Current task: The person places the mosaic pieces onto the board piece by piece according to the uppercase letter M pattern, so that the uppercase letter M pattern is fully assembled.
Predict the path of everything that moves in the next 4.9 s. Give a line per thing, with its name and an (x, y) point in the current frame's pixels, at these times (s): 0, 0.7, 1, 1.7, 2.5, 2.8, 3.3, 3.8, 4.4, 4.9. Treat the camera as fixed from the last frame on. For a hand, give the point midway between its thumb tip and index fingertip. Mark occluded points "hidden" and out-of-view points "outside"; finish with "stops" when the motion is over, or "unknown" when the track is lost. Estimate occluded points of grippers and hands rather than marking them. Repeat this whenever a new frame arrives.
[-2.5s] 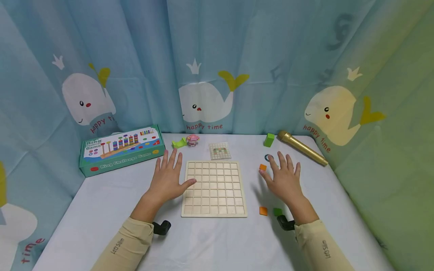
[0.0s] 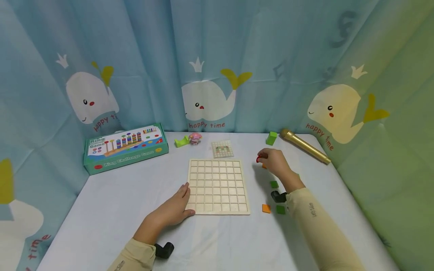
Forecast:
red quarter-circle mosaic tile: (259, 160) (232, 166) (223, 168) (204, 174) stops
right hand: (267, 159) (241, 165) (232, 166) (213, 172) (210, 174) (217, 170) (248, 165) (275, 167) (299, 172) (304, 176)

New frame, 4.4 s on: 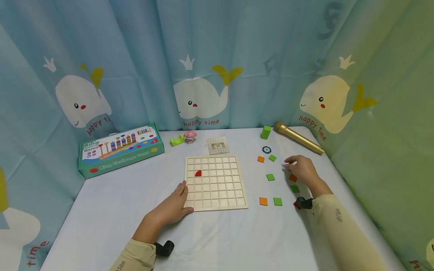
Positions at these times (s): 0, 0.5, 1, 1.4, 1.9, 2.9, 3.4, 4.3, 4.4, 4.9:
green square mosaic tile: hidden (291, 167) (289, 167) (281, 164) (266, 161) (234, 161) (222, 165) (207, 171) stops
right hand: (294, 164) (299, 168) (298, 167) (291, 162) (276, 160) (244, 159) (231, 162) (216, 168) stops

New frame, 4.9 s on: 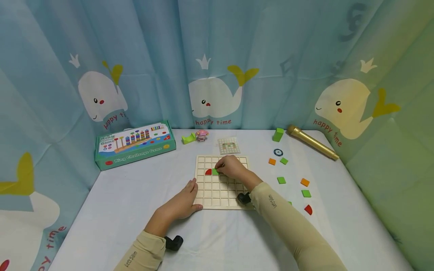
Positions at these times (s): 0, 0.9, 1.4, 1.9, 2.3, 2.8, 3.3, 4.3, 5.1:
orange square mosaic tile: (305, 182) (305, 182) (305, 182) (305, 182) (305, 182) (305, 182) (305, 182) (282, 174) (258, 170)
right hand: (224, 170) (248, 168) (273, 171) (293, 177) (307, 181) (313, 184) (313, 184) (291, 174) (267, 169)

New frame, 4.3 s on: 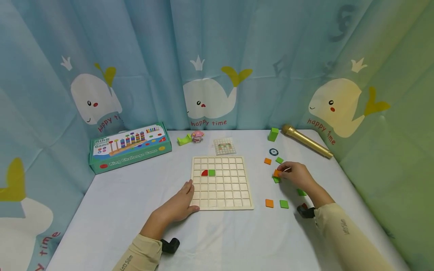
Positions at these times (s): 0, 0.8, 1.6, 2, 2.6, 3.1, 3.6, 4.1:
orange square mosaic tile: (277, 173) (254, 170) (233, 170) (225, 171) (219, 172) stops
right hand: (286, 173) (263, 169) (242, 169) (235, 169) (228, 171) (228, 171) (251, 173) (280, 177)

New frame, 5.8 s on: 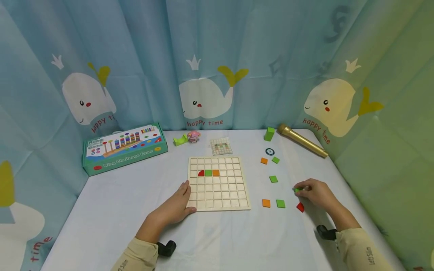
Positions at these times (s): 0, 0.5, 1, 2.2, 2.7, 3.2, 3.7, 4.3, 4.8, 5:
green square mosaic tile: (298, 190) (289, 188) (273, 178) (239, 172) (229, 172) (223, 173) stops
right hand: (303, 192) (297, 186) (283, 176) (248, 170) (238, 169) (232, 170) (232, 171) (241, 174) (260, 183) (267, 187)

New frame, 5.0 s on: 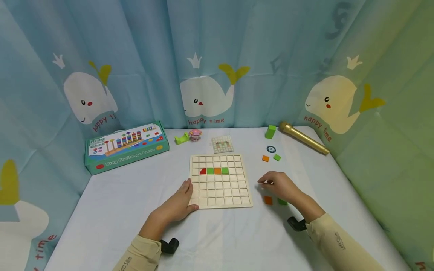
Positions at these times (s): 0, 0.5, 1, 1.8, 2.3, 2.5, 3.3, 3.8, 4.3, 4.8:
red quarter-circle mosaic tile: hidden hidden hidden (303, 203) (302, 201) (300, 198) (264, 175) (248, 167) (237, 168) (232, 168)
right hand: (268, 185) (283, 194) (299, 202) (310, 206) (309, 204) (306, 201) (272, 176) (257, 168) (246, 169) (242, 168)

